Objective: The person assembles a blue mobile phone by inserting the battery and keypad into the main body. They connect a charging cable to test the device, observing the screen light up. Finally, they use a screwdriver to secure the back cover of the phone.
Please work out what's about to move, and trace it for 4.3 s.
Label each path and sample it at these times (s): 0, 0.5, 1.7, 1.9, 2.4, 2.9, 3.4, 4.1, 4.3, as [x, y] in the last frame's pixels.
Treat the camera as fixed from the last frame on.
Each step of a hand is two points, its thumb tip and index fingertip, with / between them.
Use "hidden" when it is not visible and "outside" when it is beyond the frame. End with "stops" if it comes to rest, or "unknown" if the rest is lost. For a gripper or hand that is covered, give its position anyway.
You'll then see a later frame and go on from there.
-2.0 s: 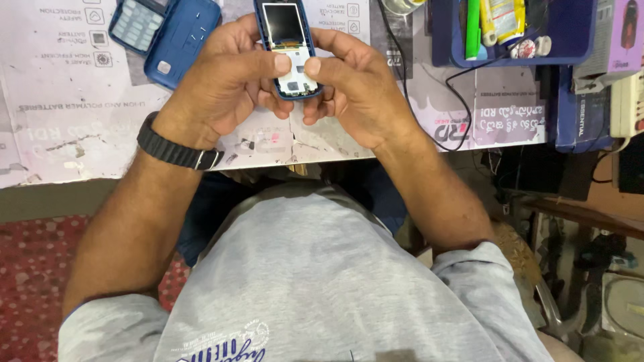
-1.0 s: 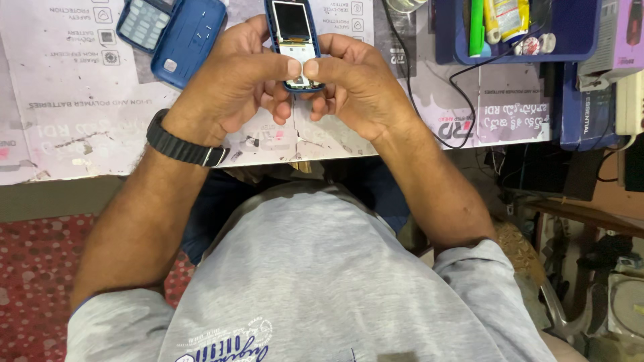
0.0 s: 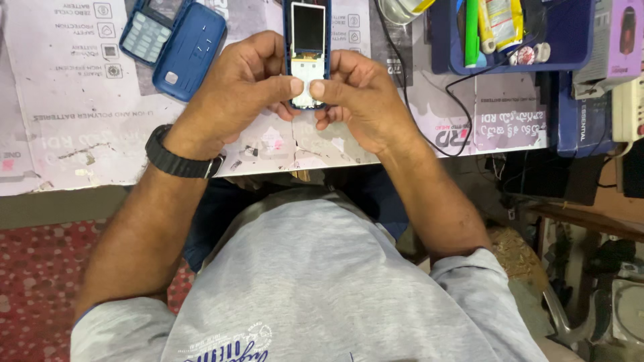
blue phone body with exposed screen and circuit board: [308, 50] [318, 69] [327, 86] [326, 86] [326, 87] [327, 87] [327, 87] [332, 93] [333, 101]
left hand: [301, 82]/[303, 65] [307, 107]/[310, 92] [312, 114]/[314, 100] [312, 113]/[315, 99] [311, 112]/[318, 97] [313, 111]/[315, 90] [314, 110]/[320, 86] [315, 121]/[324, 101] [314, 117]/[316, 109]
right hand: [315, 83]/[311, 74] [344, 61]/[341, 27] [340, 77]/[339, 53] [339, 77]/[337, 53] [340, 81]/[340, 56] [340, 80]/[341, 58] [341, 81]/[339, 61] [352, 62]/[343, 33] [349, 67]/[335, 50]

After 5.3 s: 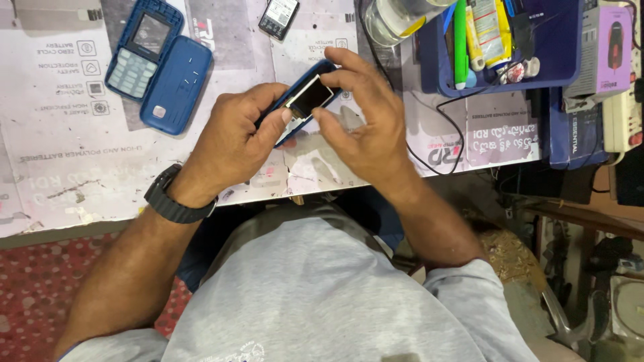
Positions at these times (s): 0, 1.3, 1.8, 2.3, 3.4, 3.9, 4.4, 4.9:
blue phone body with exposed screen and circuit board: [300, 104] [310, 125] [307, 126] [304, 100] [313, 141] [314, 139] [304, 109] [321, 126]
left hand: [290, 111]/[298, 100] [296, 117]/[288, 119] [294, 113]/[291, 114] [294, 122]/[300, 94] [289, 124]/[296, 122] [291, 126]/[296, 120] [256, 85]/[270, 86] [298, 112]/[287, 78]
right hand: [318, 111]/[328, 76] [324, 109]/[315, 95] [321, 101]/[312, 90] [333, 94]/[319, 49] [316, 128]/[308, 118] [304, 130]/[310, 119] [336, 125]/[327, 85] [342, 127]/[333, 100]

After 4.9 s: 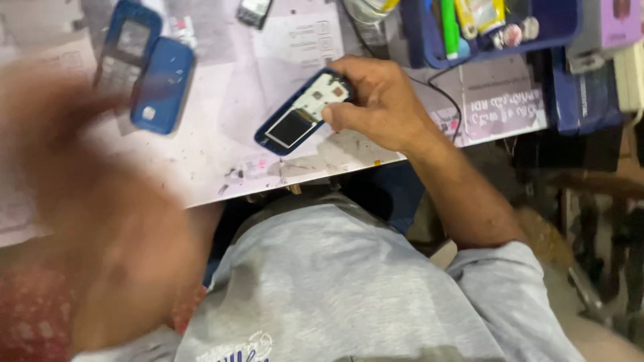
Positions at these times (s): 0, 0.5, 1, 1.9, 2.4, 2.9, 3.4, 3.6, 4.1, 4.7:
blue phone body with exposed screen and circuit board: [304, 112] [296, 119] [305, 124] [307, 127] [297, 113] [293, 104] [294, 106] [294, 107] [306, 113] [294, 122]
left hand: [273, 96]/[261, 63] [283, 147]/[259, 85] [302, 114]/[300, 82] [299, 132]/[297, 111] [289, 118]/[289, 96] [282, 122]/[290, 110] [279, 126]/[289, 108] [282, 127]/[288, 107] [299, 124]/[295, 103] [301, 136]/[281, 106]
right hand: [325, 111]/[315, 85] [319, 122]/[308, 96] [309, 113]/[304, 88] [302, 135]/[308, 114] [298, 129]/[305, 107] [305, 128]/[308, 112] [303, 128]/[306, 110] [303, 132]/[305, 112] [311, 121]/[320, 99] [321, 110]/[323, 88]

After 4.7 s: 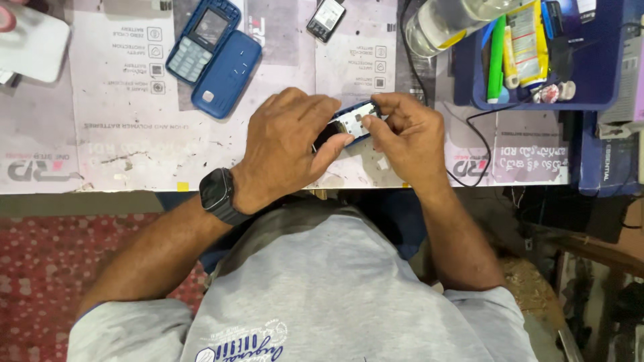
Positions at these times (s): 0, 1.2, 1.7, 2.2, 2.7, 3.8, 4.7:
blue phone body with exposed screen and circuit board: [345, 127] [319, 129] [319, 129] [319, 129] hidden [347, 115] [338, 95]
left hand: [348, 142]/[336, 110] [353, 198]/[352, 116] [333, 254]/[316, 211] outside/[53, 79] outside [323, 146]/[294, 75] [333, 122]/[335, 99]
right hand: [365, 121]/[370, 101] [371, 98]/[370, 95] [374, 67]/[372, 68] [256, 30]/[133, 39] [372, 40]/[234, 3] [365, 135]/[374, 96] [350, 117]/[342, 115]

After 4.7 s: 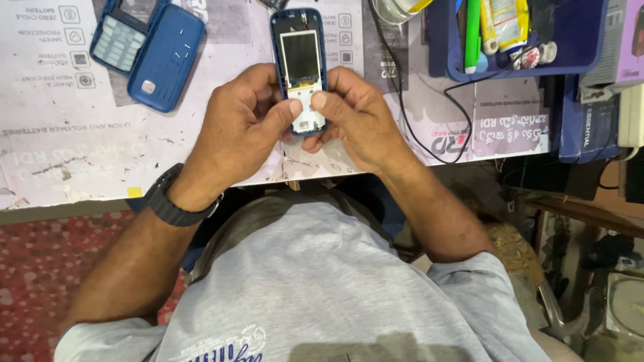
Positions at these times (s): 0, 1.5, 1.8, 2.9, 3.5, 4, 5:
blue phone body with exposed screen and circuit board: [301, 72] [293, 109] [295, 107] [299, 98] [300, 42] [300, 54] [306, 70]
left hand: [298, 104]/[300, 77] [281, 100]/[289, 95] [283, 98]/[292, 90] [272, 88]/[283, 87] [268, 65]/[279, 54] [283, 77]/[295, 67] [289, 86]/[296, 84]
right hand: [317, 97]/[308, 95] [334, 100]/[322, 86] [339, 98]/[329, 84] [349, 80]/[338, 68] [295, 89]/[311, 39] [303, 92]/[294, 81] [351, 48]/[336, 50]

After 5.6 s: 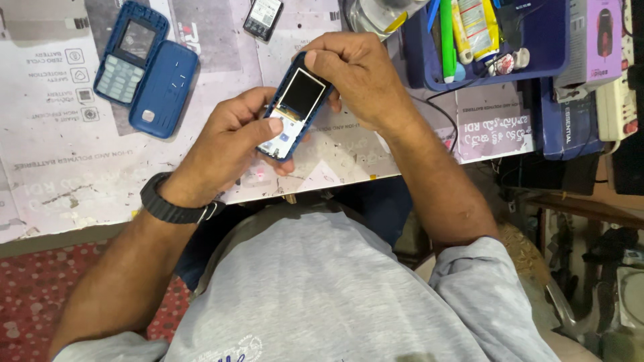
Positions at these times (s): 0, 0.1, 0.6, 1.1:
left hand: [280, 121]/[297, 105] [282, 125]/[298, 104] [281, 130]/[295, 127] [275, 138]/[297, 107]
right hand: [311, 57]/[300, 70] [305, 61]/[295, 76] [244, 127]/[189, 103] outside

